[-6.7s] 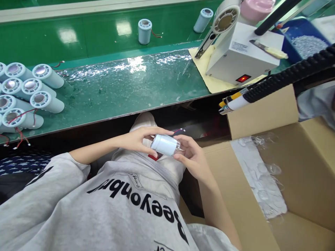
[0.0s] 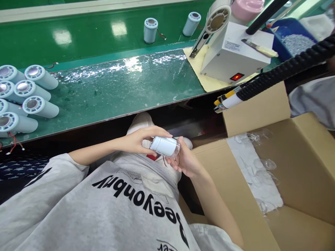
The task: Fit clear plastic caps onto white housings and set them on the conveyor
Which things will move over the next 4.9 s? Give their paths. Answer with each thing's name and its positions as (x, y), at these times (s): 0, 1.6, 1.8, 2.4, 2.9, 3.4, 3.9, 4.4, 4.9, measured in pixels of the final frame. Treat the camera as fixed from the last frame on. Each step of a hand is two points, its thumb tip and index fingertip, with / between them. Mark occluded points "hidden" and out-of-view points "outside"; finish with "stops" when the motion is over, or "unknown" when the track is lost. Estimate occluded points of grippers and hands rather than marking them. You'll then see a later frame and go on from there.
pale blue-white cylindrical housing: (164, 146) hidden (118, 30) stops
pale blue-white cylindrical housing: (40, 107) hidden hidden (47, 108) (141, 134) (154, 129) (159, 134) (160, 139) (160, 142)
clear plastic cap: hidden hidden hidden hidden (162, 128) (167, 136) (172, 137) (173, 143) (174, 144)

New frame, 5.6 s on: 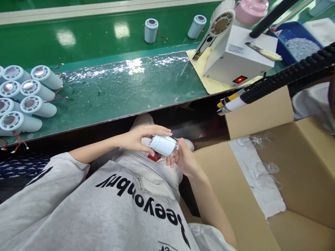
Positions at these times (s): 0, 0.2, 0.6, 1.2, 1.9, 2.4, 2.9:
pale blue-white cylindrical housing: (163, 145) (163, 146) (164, 145) (164, 148) (165, 143) (182, 147) (183, 157)
left hand: (154, 156)/(173, 136) (156, 156)/(172, 138) (160, 155)/(171, 132) (156, 158)/(169, 133) (161, 160)/(170, 135) (177, 165)/(185, 138) (177, 171)/(192, 146)
right hand: (179, 135)/(165, 146) (178, 135)/(162, 151) (168, 155)/(169, 143) (166, 158)/(164, 140) (258, 149)/(254, 155) unknown

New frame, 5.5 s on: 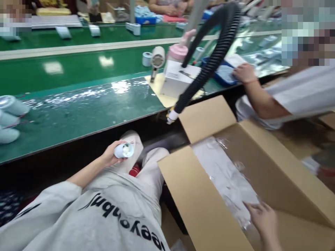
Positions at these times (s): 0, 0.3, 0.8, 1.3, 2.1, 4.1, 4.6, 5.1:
pale blue-white cylindrical housing: (124, 150) (127, 155) (117, 153) (123, 156) (121, 164) (141, 144) (124, 148) (125, 151)
clear plastic cap: hidden hidden (130, 156) (132, 156) (133, 164) hidden hidden hidden
left hand: (126, 140)/(129, 146) (131, 144)/(133, 149) (122, 157)/(125, 151) (121, 166)/(131, 148) (114, 177)/(129, 153) (142, 142)/(145, 139) (129, 139)/(129, 143) (130, 144)/(130, 146)
right hand: (246, 183)/(246, 194) (160, 179)/(156, 167) (125, 162)/(126, 163) (126, 158)/(130, 159) (126, 170)/(130, 157) (245, 209)/(242, 208) (218, 195)/(224, 194) (239, 190)/(244, 195)

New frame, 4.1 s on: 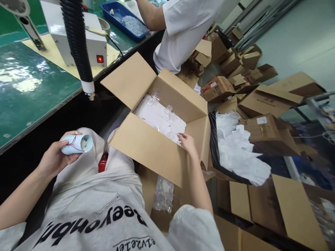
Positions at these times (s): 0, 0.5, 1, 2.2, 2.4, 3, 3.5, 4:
pale blue-white cylindrical housing: (76, 144) (58, 161) (63, 164) (73, 169) (66, 168) (62, 175) (65, 174) (66, 175)
clear plastic cap: hidden hidden (181, 133) (78, 166) (71, 165) (73, 169) (73, 169) (77, 169)
left hand: (75, 141)/(79, 136) (56, 148)/(62, 151) (61, 153)/(66, 154) (72, 183)/(74, 158) (66, 182)/(69, 154) (58, 196)/(59, 159) (58, 197)/(60, 160) (56, 200)/(56, 164)
right hand: (178, 135)/(177, 135) (166, 137)/(169, 134) (172, 127)/(175, 127) (71, 162)/(84, 164) (67, 168)/(73, 165) (71, 183)/(65, 166) (64, 172)/(69, 161) (59, 160)/(75, 166)

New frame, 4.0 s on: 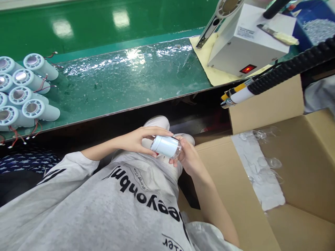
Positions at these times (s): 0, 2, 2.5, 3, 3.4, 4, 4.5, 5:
pale blue-white cylindrical housing: (165, 146) hidden (113, 22) stops
pale blue-white cylindrical housing: (40, 67) hidden (1, 69) (92, 91) (148, 140) (156, 136) (161, 136) (163, 142)
clear plastic cap: hidden hidden hidden hidden (167, 126) (169, 139) (172, 139) (176, 144)

